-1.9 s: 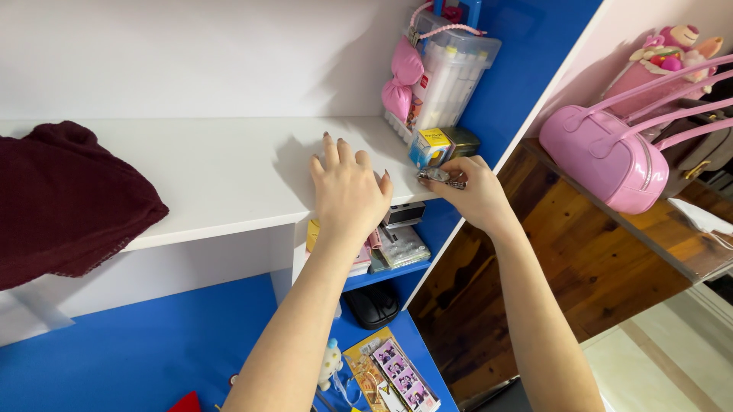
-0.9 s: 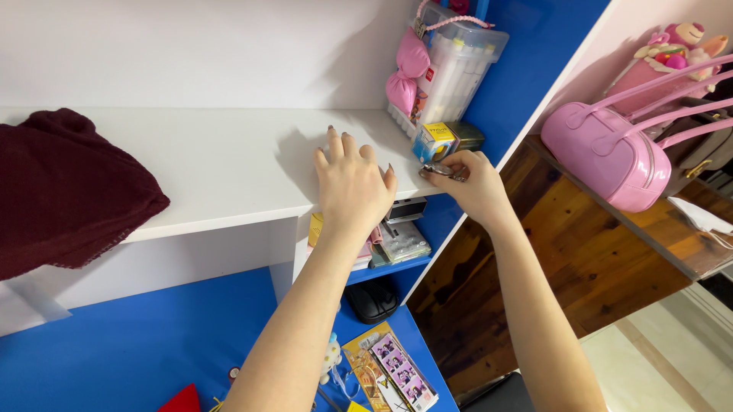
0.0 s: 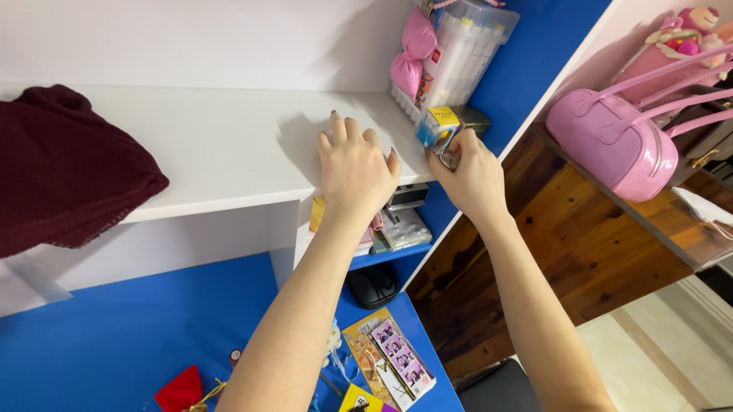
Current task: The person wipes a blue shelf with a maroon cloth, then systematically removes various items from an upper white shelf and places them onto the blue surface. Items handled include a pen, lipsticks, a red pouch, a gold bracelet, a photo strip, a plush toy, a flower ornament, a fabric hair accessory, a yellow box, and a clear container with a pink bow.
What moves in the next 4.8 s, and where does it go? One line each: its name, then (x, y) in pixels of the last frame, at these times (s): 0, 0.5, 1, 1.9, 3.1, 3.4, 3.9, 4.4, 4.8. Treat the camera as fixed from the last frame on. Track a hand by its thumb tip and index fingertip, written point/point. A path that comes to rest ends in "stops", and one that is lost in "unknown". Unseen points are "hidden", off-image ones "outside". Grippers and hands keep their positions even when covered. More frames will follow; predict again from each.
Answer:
silver wristwatch: (446, 154) (471, 198) (445, 337) (386, 347) (391, 355) stops
small yellow and dark gold boxes: (451, 124) (451, 124) (451, 124) (451, 124) (451, 124) (451, 124) (445, 126) (435, 132) (434, 130)
left hand: (389, 153)/(367, 145) (394, 151)/(371, 141) (392, 305)/(398, 292) (367, 377)/(364, 366) (442, 208)/(446, 194) (425, 155)/(403, 125) (421, 163)/(392, 145) (424, 158)/(390, 145) (418, 157)/(389, 140)
right hand: (432, 157)/(452, 155) (455, 187)/(474, 203) (445, 318)/(441, 322) (382, 351)/(390, 342) (501, 216)/(502, 211) (493, 152)/(518, 127) (431, 138)/(462, 112) (426, 145)/(457, 115) (413, 141)/(459, 112)

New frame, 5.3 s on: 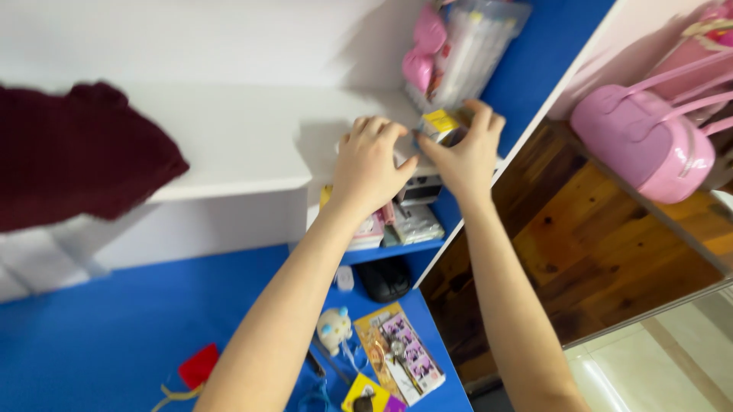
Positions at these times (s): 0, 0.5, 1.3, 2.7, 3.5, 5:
small yellow and dark gold boxes: (443, 127) (410, 269) outside hidden hidden outside
clear marker container with pink bow: (467, 51) (467, 51) (467, 51) (467, 51) (475, 46) (384, 181)
left hand: (414, 162)/(401, 138) (270, 332)/(267, 317) outside (403, 160)/(396, 143) (401, 147)/(377, 133) (349, 280)/(287, 143)
right hand: (421, 142)/(466, 106) (386, 293)/(417, 237) outside (463, 158)/(496, 130) (437, 84)/(521, 49) (401, 251)/(444, 164)

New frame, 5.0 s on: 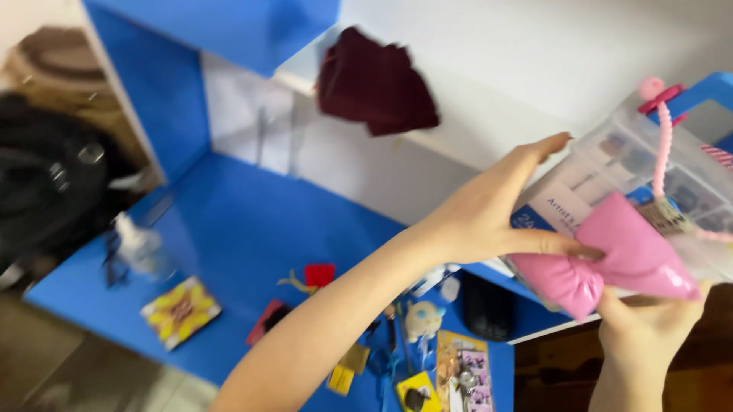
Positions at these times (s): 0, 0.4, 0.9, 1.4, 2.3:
clear marker container with pink bow: (636, 200) (413, 241) (263, 238) (248, 236) (244, 233)
left hand: (572, 252)/(559, 137) (386, 263)/(364, 177) (260, 254)/(220, 197) (254, 256)/(211, 211) (240, 260)/(205, 217)
right hand: (584, 274)/(688, 222) (409, 308)/(426, 253) (278, 274)/(282, 219) (263, 249)/(265, 233) (296, 263)/(289, 229)

